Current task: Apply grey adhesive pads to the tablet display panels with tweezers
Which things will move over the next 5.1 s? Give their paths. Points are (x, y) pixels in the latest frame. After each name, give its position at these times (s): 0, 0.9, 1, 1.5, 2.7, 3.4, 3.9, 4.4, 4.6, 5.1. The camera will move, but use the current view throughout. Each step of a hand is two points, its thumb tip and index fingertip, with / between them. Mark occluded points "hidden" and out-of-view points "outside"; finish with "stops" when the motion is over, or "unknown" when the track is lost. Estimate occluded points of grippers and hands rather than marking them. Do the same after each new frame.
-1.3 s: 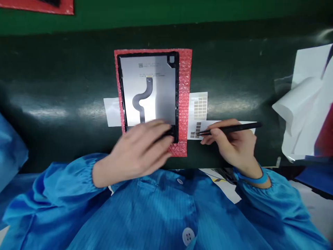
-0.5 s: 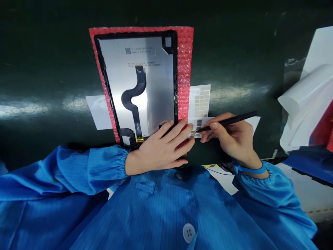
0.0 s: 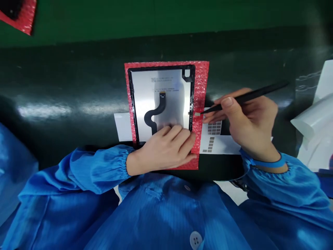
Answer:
black tweezers: (243, 99) (227, 88) (228, 88) (237, 85) (253, 103) (161, 77) (158, 77) (158, 77) (158, 77) (158, 72)
small grey adhesive pad: (197, 115) (189, 106) (190, 106) hidden (192, 107) stops
left hand: (197, 156)/(193, 134) (189, 144)/(191, 122) (189, 143)/(192, 121) (191, 144)/(191, 120) (202, 152)/(206, 127) (173, 145)/(167, 118) (167, 140)/(163, 115) (162, 132)/(163, 115) (161, 131)/(162, 115) (164, 146)/(162, 115)
right hand: (219, 97)/(215, 103) (205, 91)/(204, 97) (205, 91)/(204, 97) (217, 83)/(213, 92) (234, 102)/(228, 109) (137, 79)/(148, 89) (138, 81)/(145, 89) (138, 81)/(145, 89) (138, 81)/(145, 89) (133, 71)/(144, 85)

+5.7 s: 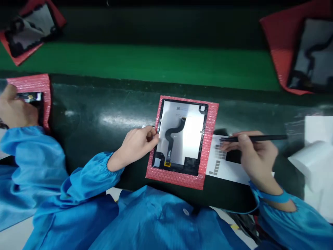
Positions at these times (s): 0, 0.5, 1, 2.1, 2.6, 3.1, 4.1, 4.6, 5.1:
black tweezers: (253, 138) (254, 146) (247, 149) (261, 149) (279, 149) (243, 179) (239, 173) (242, 149) (237, 142)
tablet display panel: (181, 136) (192, 113) (197, 35) (176, 58) (176, 58) hidden hidden hidden hidden
red bubble wrap sleeve: (183, 141) (191, 121) (198, 50) (174, 69) (174, 69) hidden hidden hidden hidden
tablet display panel: (313, 56) (313, 56) (313, 56) hidden (182, 144) (185, 139) stops
red bubble wrap sleeve: (294, 45) (294, 45) (294, 45) hidden (162, 127) (166, 120) stops
small grey adhesive pad: hidden hidden hidden hidden hidden hidden (212, 174) (207, 150) (207, 146)
left hand: (158, 137)/(152, 141) (172, 100)/(156, 92) (208, 39)/(192, 41) unknown
right hand: (237, 133)/(233, 137) (247, 142)/(234, 143) (243, 147)/(227, 147) (254, 144)/(241, 143) (260, 142)/(251, 142) (226, 173)/(224, 172) (222, 170)/(221, 171) (226, 145)/(223, 149) (218, 139)/(218, 143)

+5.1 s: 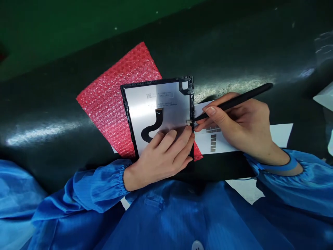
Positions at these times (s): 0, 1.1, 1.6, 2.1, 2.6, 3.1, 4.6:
black tweezers: (233, 103) (302, 92) (260, 103) (257, 98) (192, 94) (152, 98) (220, 94)
tablet display panel: (159, 119) (159, 119) (159, 119) (159, 119) (159, 119) (159, 119) (153, 128)
red bubble wrap sleeve: (125, 99) (125, 99) (125, 99) (125, 99) (125, 99) (125, 99) (133, 116)
small grey adhesive pad: hidden hidden hidden (210, 117) (153, 121) (129, 119) hidden
left hand: (188, 154)/(192, 134) (192, 154)/(191, 134) (202, 152)/(205, 128) (201, 150)/(205, 127) (176, 166)/(171, 138) (157, 149)/(164, 131) (116, 138)/(114, 145)
right hand: (202, 108)/(205, 112) (248, 96)/(241, 96) (225, 111)/(223, 112) (223, 105)/(224, 108) (165, 96)/(172, 105) (132, 102)/(137, 105) (199, 92)/(195, 100)

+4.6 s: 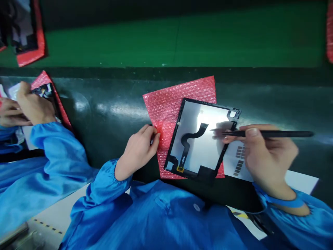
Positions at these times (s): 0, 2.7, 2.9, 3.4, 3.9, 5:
black tweezers: (266, 134) (318, 136) outside (291, 175) (293, 170) (270, 131)
tablet display panel: (201, 139) (179, 32) (179, 32) hidden hidden hidden
red bubble wrap sleeve: (181, 124) (170, 39) (170, 39) hidden hidden hidden
small grey adhesive pad: hidden hidden hidden hidden (244, 166) (225, 139)
right hand: (248, 127)/(241, 130) outside/(296, 127) (301, 161)/(289, 161) (262, 166)/(260, 164) (270, 163)/(263, 165) (242, 129)/(241, 132)

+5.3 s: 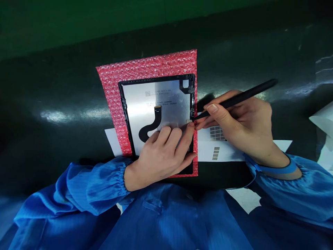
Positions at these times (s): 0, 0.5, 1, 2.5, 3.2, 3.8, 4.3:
black tweezers: (235, 100) (297, 108) (269, 120) (153, 94) (151, 93) (164, 89) (254, 106)
tablet display panel: (158, 122) (158, 122) (158, 122) (158, 122) (158, 122) (158, 122) (160, 135)
red bubble wrap sleeve: (151, 112) (151, 112) (151, 112) (151, 112) (151, 112) (151, 112) (154, 129)
left hand: (196, 151)/(189, 123) (197, 150)/(188, 121) (204, 163)/(211, 134) (156, 150)/(162, 137) (151, 145)/(163, 130) (160, 163)/(159, 133) (130, 141)/(126, 148)
right hand: (203, 105)/(205, 110) (246, 108)/(243, 110) (231, 123)/(227, 127) (133, 100)/(136, 104) (132, 100)/(134, 104) (138, 87)/(146, 97) (230, 100)/(227, 109)

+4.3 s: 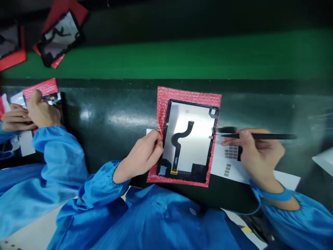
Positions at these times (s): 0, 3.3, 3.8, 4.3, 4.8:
black tweezers: (258, 136) (255, 130) (228, 147) (269, 152) (267, 177)
tablet display panel: (188, 142) (147, 38) (147, 38) (147, 38) hidden
red bubble wrap sleeve: (185, 136) (142, 39) (142, 39) (142, 39) hidden
tablet display panel: hidden (211, 135) (191, 145) (171, 137) (168, 128)
red bubble wrap sleeve: hidden (182, 156) (171, 148) (173, 138) (173, 125)
left hand: (164, 141)/(159, 146) (179, 151)/(170, 111) (158, 143)/(161, 128) (162, 152)/(155, 131) (179, 190)/(197, 174)
right hand: (241, 129)/(239, 135) (239, 128)/(237, 131) (208, 141)/(211, 133) (266, 133)/(250, 137) (249, 168)/(245, 167)

